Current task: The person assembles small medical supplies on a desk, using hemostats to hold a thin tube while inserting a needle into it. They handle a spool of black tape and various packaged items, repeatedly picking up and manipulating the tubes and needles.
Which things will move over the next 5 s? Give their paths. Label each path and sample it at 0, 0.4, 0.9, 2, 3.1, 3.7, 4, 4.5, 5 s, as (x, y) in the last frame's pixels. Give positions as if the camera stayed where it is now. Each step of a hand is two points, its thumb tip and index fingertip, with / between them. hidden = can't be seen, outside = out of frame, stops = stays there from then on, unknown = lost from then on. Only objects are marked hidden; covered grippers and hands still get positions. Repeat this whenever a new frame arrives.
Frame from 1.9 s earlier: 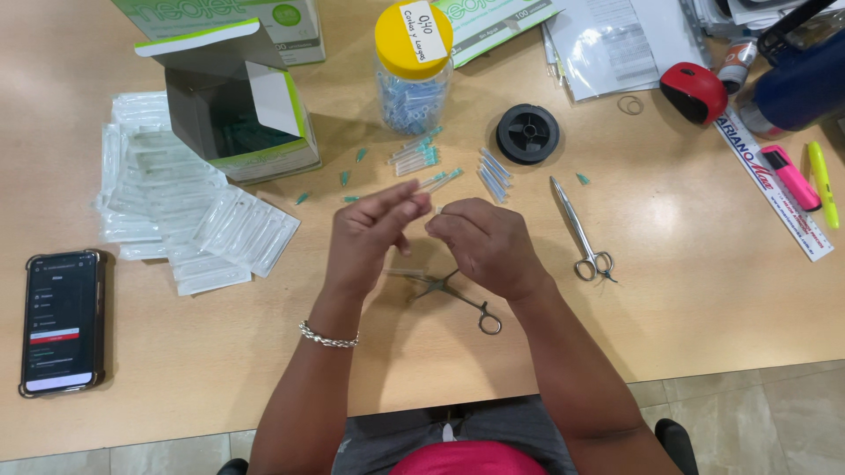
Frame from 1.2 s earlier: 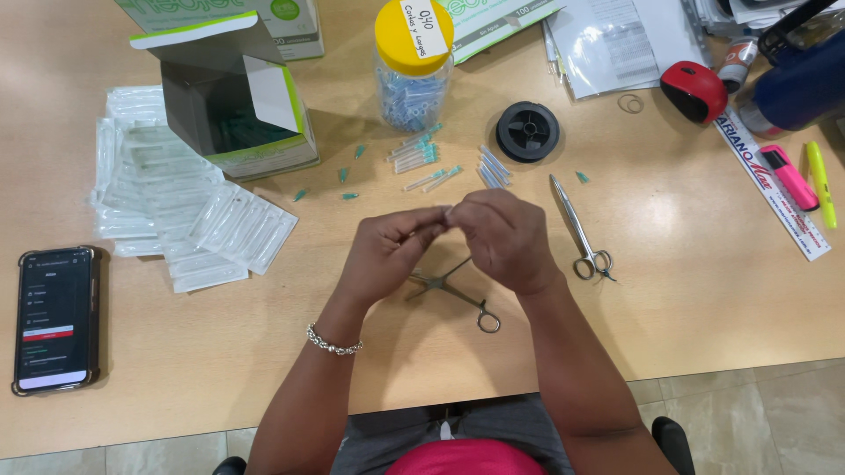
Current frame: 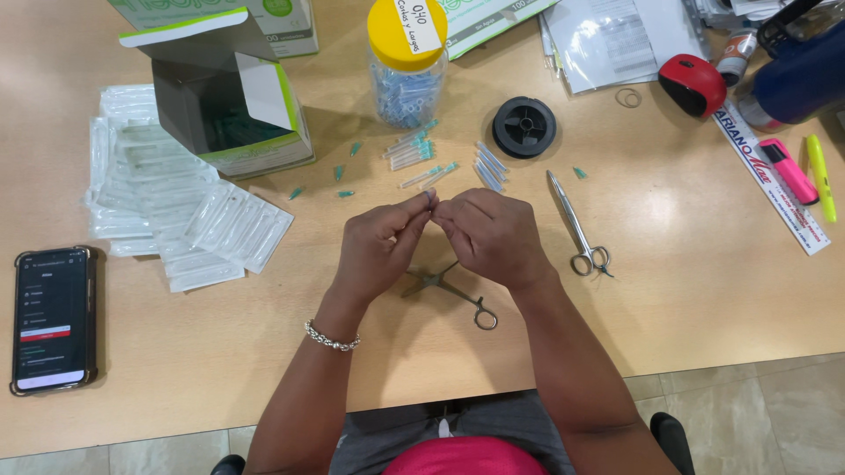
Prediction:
clear needle cap: (400, 267) (400, 267) (400, 267) (400, 267) (400, 267) (400, 267) (400, 267) (400, 267) (409, 248)
needle with blue hub: (433, 199) (434, 202) (440, 224) (432, 236) (437, 210) (429, 218) (421, 224) (428, 222) (436, 210)
left hand: (427, 212)/(433, 211) (426, 216)/(432, 208) (433, 232)/(442, 224) (439, 240)/(438, 201) (426, 219)/(426, 216) (427, 221)/(427, 220) (424, 231)/(422, 226) (428, 242)/(422, 232) (391, 255)/(391, 253)
right hand: (438, 213)/(439, 213) (439, 209)/(443, 213) (462, 196)/(459, 195) (436, 231)/(427, 223) (433, 222)/(439, 197) (430, 222)/(419, 207) (426, 230)/(416, 220) (433, 217)/(430, 214) (444, 208)/(441, 207)

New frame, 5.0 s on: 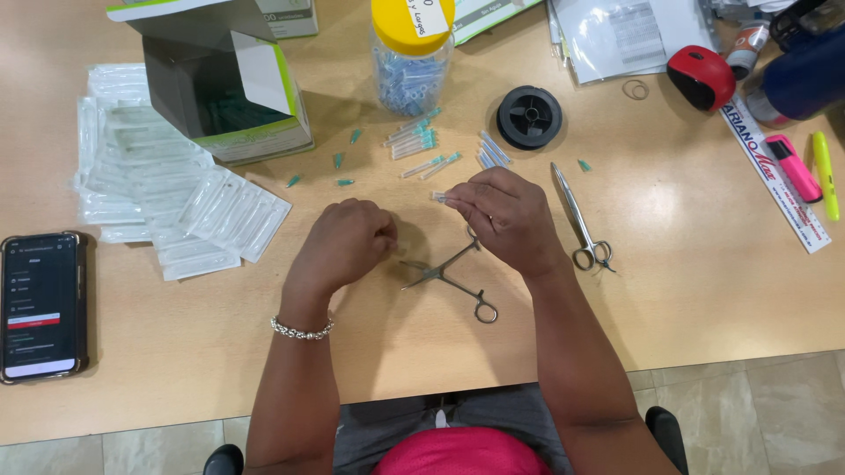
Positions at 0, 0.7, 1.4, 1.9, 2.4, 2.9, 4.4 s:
clear needle cap: (411, 239) (427, 210) (428, 210) (433, 203) (433, 206) (439, 213) (440, 216)
left hand: (392, 243)/(392, 241) (417, 214)/(426, 213) (421, 209)/(428, 214) (421, 206)/(433, 206) (417, 206)/(438, 198) (431, 215)/(431, 218) (439, 218)/(439, 218)
right hand: (449, 196)/(446, 195) (448, 201)/(443, 201) (440, 204)/(437, 203) (427, 230)/(429, 176) (451, 200)/(443, 183) (447, 226)/(444, 189) (446, 215)/(445, 208)

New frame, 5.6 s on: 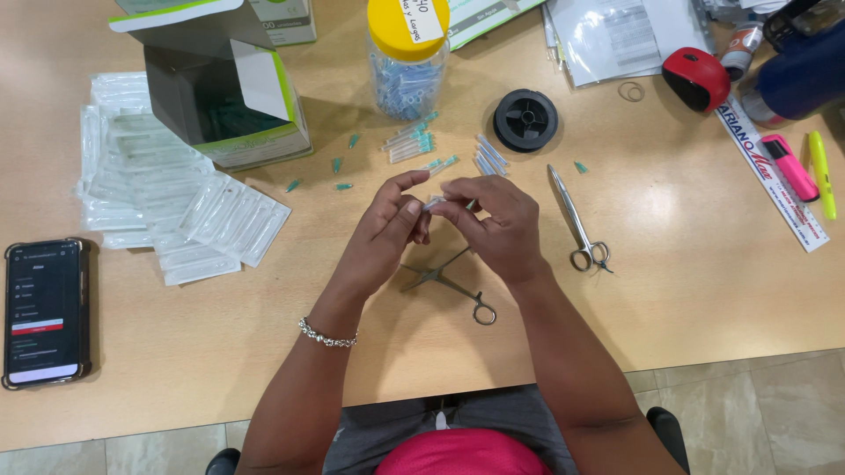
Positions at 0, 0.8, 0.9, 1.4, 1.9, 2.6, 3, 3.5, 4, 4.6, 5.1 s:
black spool of blue line: (526, 120) (526, 120) (526, 120) (526, 120) (526, 120) (526, 120) (526, 120) (526, 120) (526, 120) (528, 118) (540, 108)
clear needle cap: (433, 203) (483, 166) (470, 162) (460, 178) stops
needle with blue hub: (440, 201) (491, 173) (481, 167) (470, 188) stops
capped needle with green hub: hidden (455, 203) (455, 203) (446, 209) (438, 208) (435, 218) (434, 217) hidden hidden (426, 226) (429, 225)
left hand: (414, 205)/(428, 176) (391, 187)/(381, 162) (388, 186)/(383, 167) (408, 201)/(404, 183) (419, 222)/(427, 210) (418, 241)/(431, 234) (414, 235)/(432, 234) (426, 225)/(431, 236) (416, 225)/(421, 225) (422, 229)/(421, 212) (424, 223)/(420, 210)
right hand: (436, 203)/(444, 188) (495, 172)/(498, 162) (487, 176)/(488, 172) (464, 211)/(464, 207) (441, 199)/(450, 211) (433, 207)/(455, 227) (433, 206)/(453, 225) (431, 199)/(452, 225) (431, 217)/(441, 218) (519, 145)/(532, 125) (537, 142)/(545, 134)

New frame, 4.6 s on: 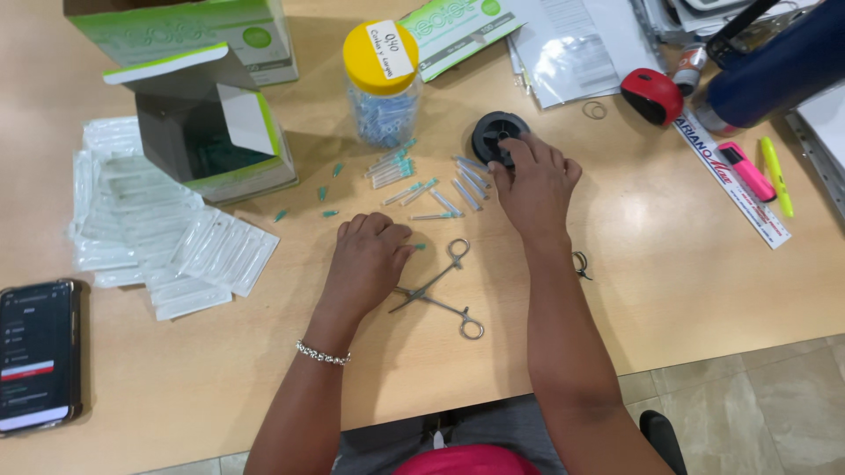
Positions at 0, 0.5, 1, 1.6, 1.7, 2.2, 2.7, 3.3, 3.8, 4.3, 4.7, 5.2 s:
black spool of blue line: (500, 140) (510, 130) (454, 202) (444, 218) (446, 211) (434, 208) (434, 212) (431, 199) (414, 194) (435, 200) (431, 190) (418, 197)
left hand: (408, 250)/(407, 234) (409, 244)/(406, 232) (414, 234)/(394, 192) (413, 237)/(410, 215) (414, 239)/(412, 225) (388, 218)/(395, 214) (376, 225)/(383, 227) (407, 232)/(391, 191) (389, 216)/(395, 201) (384, 225)/(390, 197) (380, 213)/(381, 189) (388, 216)/(392, 199)
right hand: (494, 165)/(505, 145) (511, 161)/(517, 153) (501, 198)/(475, 192) (463, 227)/(456, 203) (463, 217)/(456, 196) (453, 219)/(451, 200) (445, 227)/(453, 202) (436, 212)/(439, 210) (441, 237)/(423, 203) (445, 188)/(443, 187) (454, 185)/(452, 186) (430, 207)/(434, 198)

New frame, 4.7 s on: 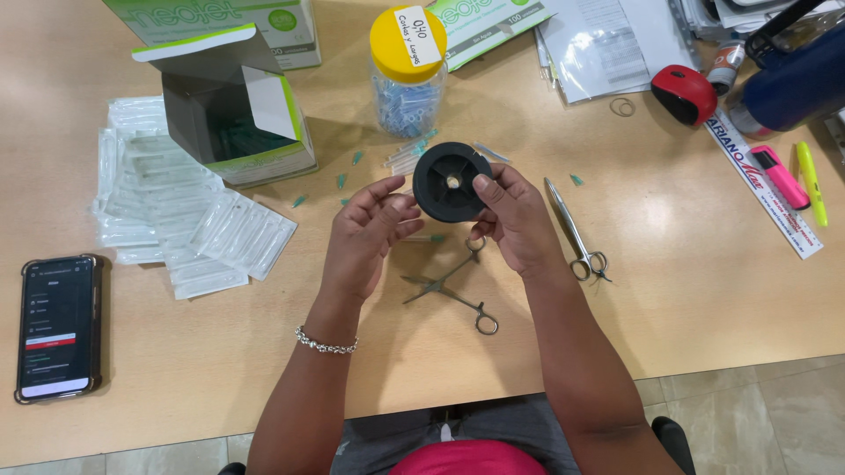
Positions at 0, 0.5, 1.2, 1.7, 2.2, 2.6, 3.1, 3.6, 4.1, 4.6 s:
black spool of blue line: (453, 182) (439, 189) (453, 177) (452, 179) (450, 185) (456, 181) (454, 179) (475, 177) (633, 184) (711, 182)
left hand: (401, 203)/(403, 179) (408, 207)/(412, 190) (445, 247)/(437, 211) (425, 215)/(422, 200) (415, 208)/(422, 207) (403, 202)/(411, 206) (395, 201)/(402, 193) (343, 211)/(352, 213) (193, 174)/(189, 182) (81, 194)/(65, 189)
right hand: (477, 178)/(474, 179) (452, 200)/(455, 191) (447, 194)/(459, 185) (444, 198)/(454, 186) (436, 205)/(452, 187) (444, 201)/(460, 176) (441, 204)/(457, 179) (455, 196)/(471, 175) (603, 207)/(614, 178) (670, 201)/(688, 171)

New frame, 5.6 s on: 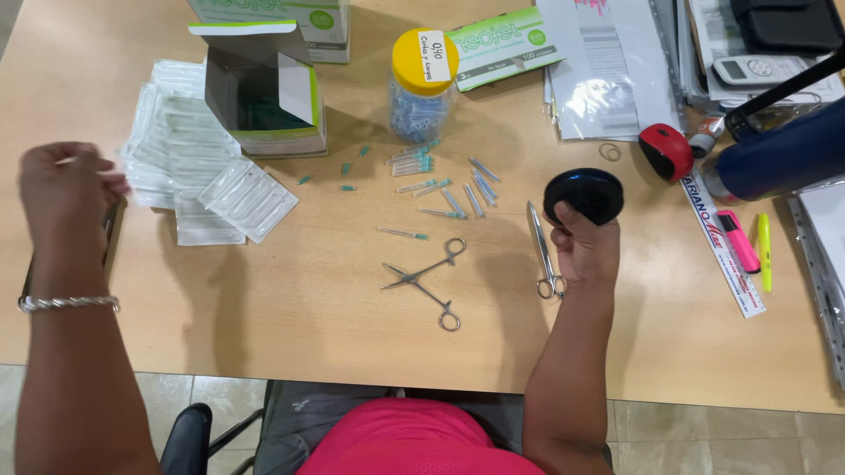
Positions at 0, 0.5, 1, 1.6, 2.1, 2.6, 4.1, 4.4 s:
black spool of blue line: (584, 197) (480, 235) (508, 225) stops
steel scissors: (543, 253) (543, 253) (543, 253) (551, 261) (550, 287) (510, 310) (525, 270) hidden
left hand: (89, 150)/(97, 152) (468, 266)/(434, 214) (488, 249)/(484, 250) (487, 261)/(479, 259) (487, 257)/(478, 253) (482, 251)/(480, 246) (422, 205)/(427, 210) (409, 217)/(413, 206)
right hand: (555, 208)/(573, 196) (460, 251)/(476, 248) (515, 236)/(540, 229) (549, 272)/(558, 264) (551, 312)/(560, 305) (516, 327)/(507, 342) (419, 208)/(421, 200) (541, 184)/(541, 183)

